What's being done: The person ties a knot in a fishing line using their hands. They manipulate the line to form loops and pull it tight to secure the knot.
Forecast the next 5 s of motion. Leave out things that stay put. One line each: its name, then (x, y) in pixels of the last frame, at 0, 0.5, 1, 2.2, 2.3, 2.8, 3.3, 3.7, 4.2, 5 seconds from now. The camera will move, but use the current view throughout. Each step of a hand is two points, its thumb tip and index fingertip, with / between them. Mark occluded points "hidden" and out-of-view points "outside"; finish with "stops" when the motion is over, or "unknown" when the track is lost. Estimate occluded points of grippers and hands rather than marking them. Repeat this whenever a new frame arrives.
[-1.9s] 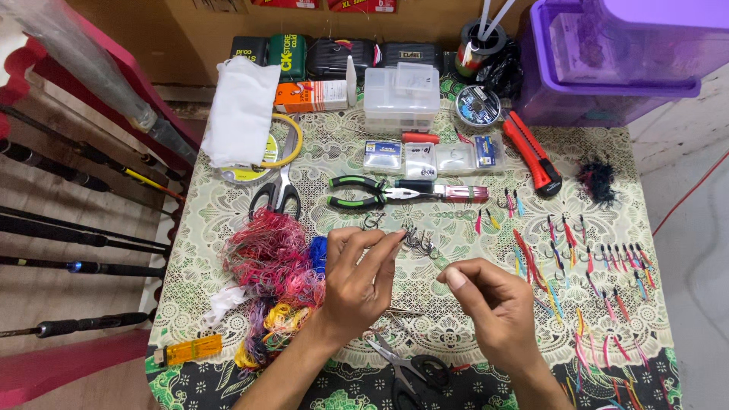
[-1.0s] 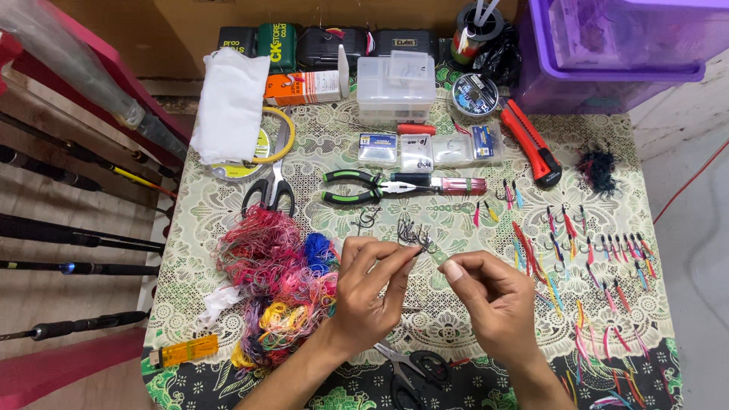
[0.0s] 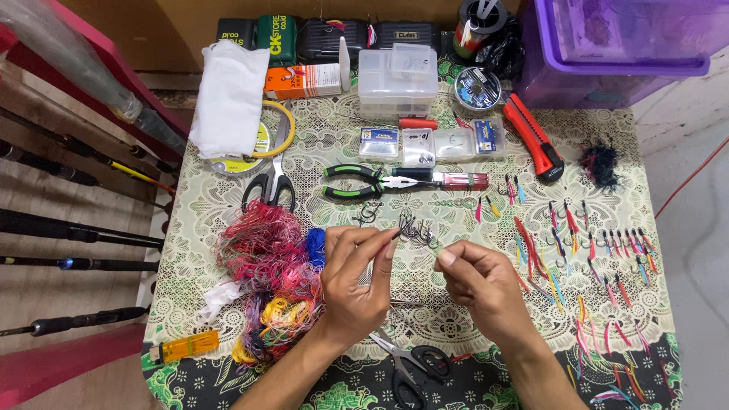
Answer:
small black fishing hook: (400, 232) (411, 239) (424, 244) (429, 250) (429, 249) (433, 250) (412, 234) (406, 232) (419, 242) (415, 235)
thin clear fishing line: (423, 245) (430, 245) (436, 247) (435, 250) (435, 250) (439, 251) (434, 242) (430, 244) (436, 243) (436, 242)
left hand: (393, 248)/(395, 232) (404, 253)/(405, 236) (415, 256)/(419, 240) (421, 260)/(423, 244) (421, 260)/(424, 244) (423, 262)/(428, 247) (403, 249)/(405, 232) (399, 245)/(403, 229) (412, 254)/(413, 238) (405, 251)/(408, 234)
right hand: (443, 257)/(439, 275) (447, 251)/(441, 262) (442, 253)/(439, 254) (439, 257)/(435, 260) (441, 257)/(436, 258) (446, 254)/(441, 261) (453, 250)/(444, 261) (455, 255)/(446, 270) (455, 246)/(442, 254) (454, 248)/(447, 253)

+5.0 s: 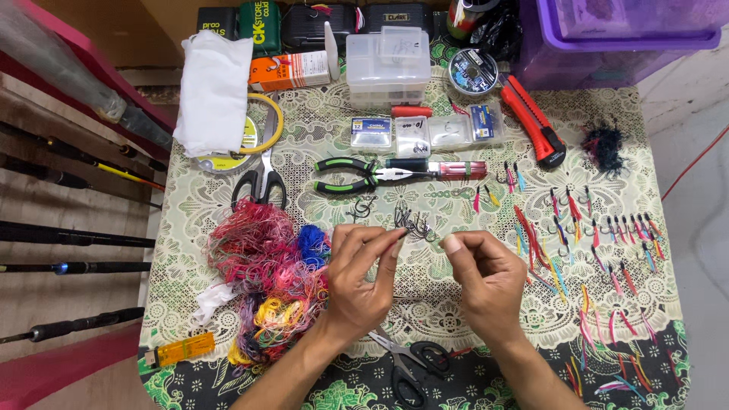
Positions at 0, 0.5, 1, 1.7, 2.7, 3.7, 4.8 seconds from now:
small black fishing hook: (407, 231) (393, 226) (410, 238) (418, 239) stops
left hand: (397, 248)/(400, 230) (387, 240)/(389, 223) (404, 251)/(406, 233) (409, 250)/(413, 236) (413, 253)/(417, 238) (411, 253)/(415, 237) (405, 250)/(411, 235)
right hand: (448, 243)/(442, 248) (457, 245)/(455, 266) (452, 239)/(441, 249) (439, 245)/(434, 252) (433, 250)/(425, 240) stops

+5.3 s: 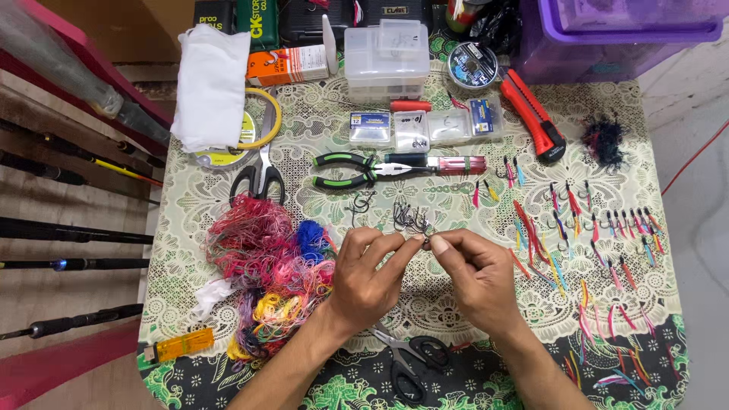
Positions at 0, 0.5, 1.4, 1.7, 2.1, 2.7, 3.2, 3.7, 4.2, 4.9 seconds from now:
small black fishing hook: (425, 243) (428, 247) (424, 243) (426, 243) (426, 242) (426, 240) (425, 241) (427, 246) (424, 244) (410, 234)
right hand: (434, 245)/(424, 249) (431, 249)/(424, 254) (429, 254)/(420, 250) (434, 248)/(423, 246) (436, 248)/(421, 240) (432, 248)/(417, 236) (432, 247)/(416, 240) (434, 251)/(415, 249) stops

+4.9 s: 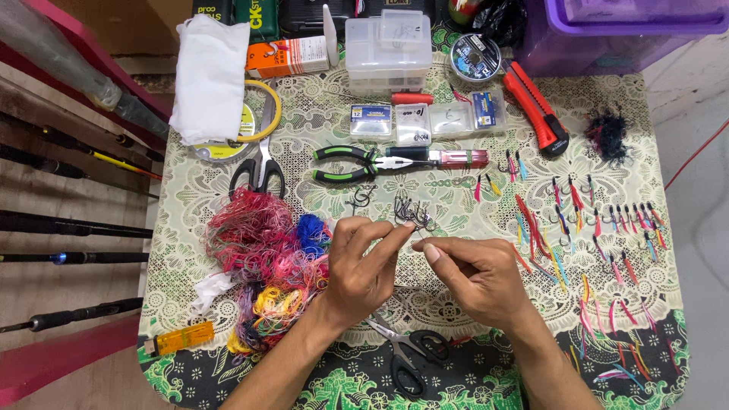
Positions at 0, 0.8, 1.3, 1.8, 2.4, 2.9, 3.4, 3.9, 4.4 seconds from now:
small black fishing hook: (411, 228) (409, 219) (405, 220) (410, 225) (419, 230) (404, 220) (399, 218) (416, 231) (423, 232)
thin clear fishing line: (418, 239) (419, 233) (416, 232) (423, 228) (428, 241) (421, 233) (412, 244) (431, 229) (428, 233)
left hand: (396, 237)/(411, 226) (393, 227)/(407, 217) (397, 227)/(405, 214) (399, 232)/(410, 220) (396, 242)/(413, 225) (394, 231)/(398, 215) (388, 230)/(397, 214) (408, 238)/(417, 224) (404, 241)/(420, 233)
right hand: (431, 247)/(413, 244) (434, 253)/(418, 245) (434, 245)/(419, 242) (436, 231)/(422, 230) (438, 252)/(426, 248) (441, 246)/(428, 244) (433, 253)/(418, 263) (468, 227)/(450, 227) (430, 240)/(424, 237)

